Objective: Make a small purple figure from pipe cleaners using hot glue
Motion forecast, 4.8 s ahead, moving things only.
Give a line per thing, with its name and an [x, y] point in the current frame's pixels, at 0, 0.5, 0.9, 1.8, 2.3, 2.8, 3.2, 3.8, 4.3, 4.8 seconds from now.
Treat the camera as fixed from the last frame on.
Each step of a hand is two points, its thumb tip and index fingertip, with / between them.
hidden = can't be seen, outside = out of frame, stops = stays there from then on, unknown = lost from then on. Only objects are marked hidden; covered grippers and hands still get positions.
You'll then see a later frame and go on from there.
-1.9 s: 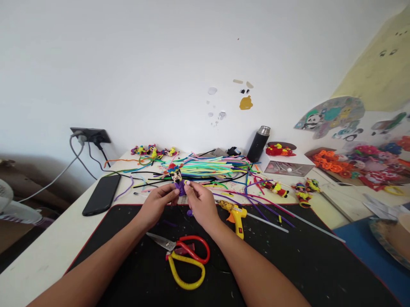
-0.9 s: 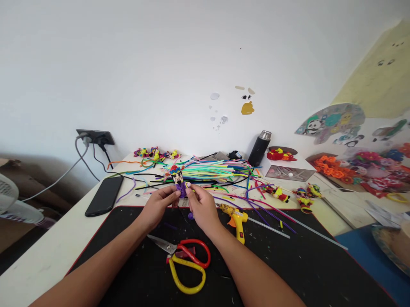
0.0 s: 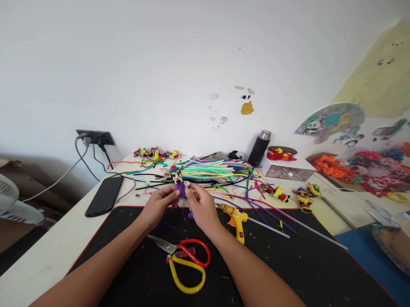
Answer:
purple pipe cleaner figure: [180, 186] [180, 186] [180, 186] [176, 182] [178, 184] [176, 185] [175, 184] [171, 186] [152, 207] [152, 218]
left hand: [182, 191]/[182, 196] [182, 191]/[181, 196] [182, 191]/[181, 196] [178, 189]/[178, 193] [178, 189]/[178, 196] [178, 191]/[178, 197] [177, 189]/[176, 197] [174, 193]/[170, 203] [157, 214]/[148, 224] [156, 223]/[147, 232]
right hand: [186, 188]/[183, 184] [185, 189]/[182, 185] [185, 189]/[183, 184] [182, 192]/[178, 189] [179, 193]/[178, 195] [178, 194]/[178, 198] [177, 193]/[178, 198] [169, 199]/[174, 206] [184, 209]/[186, 213] [201, 214]/[200, 213]

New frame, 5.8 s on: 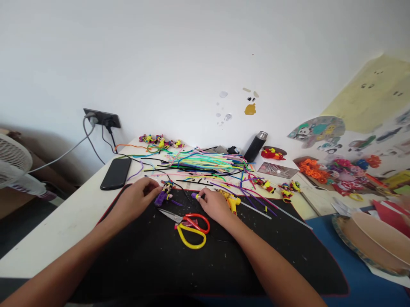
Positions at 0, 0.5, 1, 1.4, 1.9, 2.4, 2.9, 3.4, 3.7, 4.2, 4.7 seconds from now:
small purple and yellow pipe cleaner piece: [195, 196] [197, 190] [193, 181] [195, 178] [205, 169] [201, 184] [202, 190] [200, 191] [198, 190] [191, 188] [189, 188]
left hand: [163, 188]/[159, 190] [195, 189]/[193, 189] [194, 181]/[188, 188] [196, 177]/[191, 183] [204, 166]/[198, 172] [195, 186]/[195, 185] [195, 193]/[197, 191] [201, 190]/[196, 194] [199, 188]/[195, 194] [196, 188]/[191, 196] [195, 188]/[191, 196]
right hand: [200, 198]/[199, 196] [201, 193]/[200, 189] [201, 190]/[200, 186] [200, 189]/[198, 187] [199, 189]/[196, 188] [206, 184]/[202, 191] [206, 188]/[204, 194] [201, 191]/[198, 192] [203, 190]/[198, 192] [202, 194]/[197, 201] [198, 197]/[194, 204]

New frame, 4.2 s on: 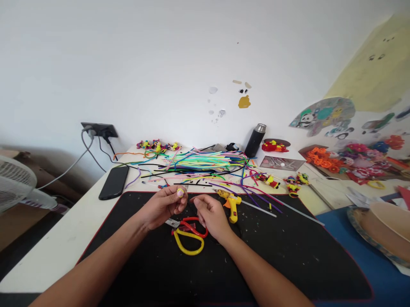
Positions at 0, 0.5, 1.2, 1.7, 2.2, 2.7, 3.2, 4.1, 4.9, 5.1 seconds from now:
small purple and yellow pipe cleaner piece: [181, 193] [179, 193] [183, 192] [186, 200] [189, 202] [188, 201] [194, 206] [206, 204] [183, 173] [179, 171]
yellow hot glue gun: [231, 201] [231, 201] [231, 201] [231, 201] [231, 201] [231, 201] [229, 202] [212, 186] [211, 163] [208, 168]
left hand: [185, 192]/[182, 200] [184, 192]/[182, 200] [189, 195]/[188, 198] [192, 205]/[189, 207] [193, 205]/[190, 208] [193, 203]/[187, 205] [198, 209]/[193, 211] [209, 203]/[210, 207] [185, 172]/[183, 179] [182, 171]/[179, 177]
right hand: [194, 198]/[192, 204] [191, 201]/[190, 207] [204, 199]/[203, 197] [187, 205]/[186, 198] [192, 206]/[189, 199] [202, 204]/[201, 199] [227, 204]/[235, 211] [215, 187]/[215, 195] [212, 164]/[204, 169] [209, 170]/[202, 175]

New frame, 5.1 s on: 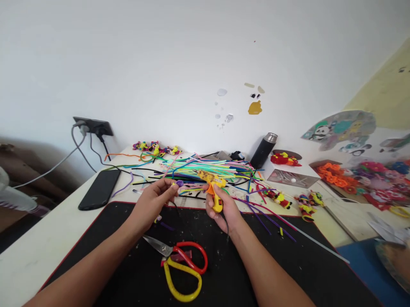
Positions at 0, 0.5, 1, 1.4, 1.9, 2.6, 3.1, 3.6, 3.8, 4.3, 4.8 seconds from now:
yellow hot glue gun: [215, 184] [210, 191] [210, 193] stops
right hand: [214, 185]/[205, 189] [206, 192]/[200, 201] [202, 195]/[206, 217] [201, 197]/[205, 218] [201, 196]/[206, 217] stops

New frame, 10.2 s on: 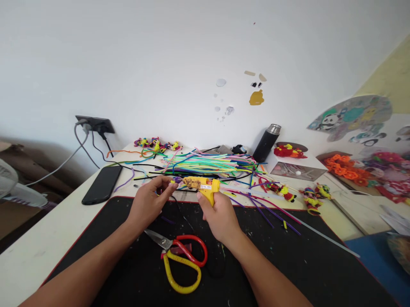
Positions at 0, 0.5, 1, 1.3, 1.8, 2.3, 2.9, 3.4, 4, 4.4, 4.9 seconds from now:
purple pipe cleaner figure: [157, 211] [157, 211] [157, 211] [157, 211] [157, 211] [157, 211] [157, 211] [158, 208] [162, 203] [164, 202] hidden
small purple and yellow pipe cleaner piece: [176, 181] [175, 179] [174, 179] [169, 174] [123, 178] [119, 203] [129, 212] [133, 212] [139, 209] [140, 207] [143, 211]
yellow hot glue gun: [206, 187] [205, 187] [205, 187] [202, 189] [206, 198] [230, 211] [225, 217] stops
left hand: [178, 182]/[174, 187] [174, 181]/[171, 185] [174, 181]/[170, 185] [169, 175]/[166, 183] [122, 178]/[124, 195] [115, 204]/[126, 208] [130, 213]/[130, 217] [134, 211]/[137, 216] [139, 208]/[144, 211] [139, 207]/[144, 211] [145, 210]/[149, 214]
right hand: [199, 192]/[204, 209] [198, 193]/[204, 209] [197, 193]/[203, 207] [195, 196]/[202, 208] [200, 198]/[202, 210] [227, 209]/[238, 228] [155, 234]/[156, 246] [150, 220]/[146, 231] [153, 211]/[151, 226] [153, 212]/[149, 228] unknown

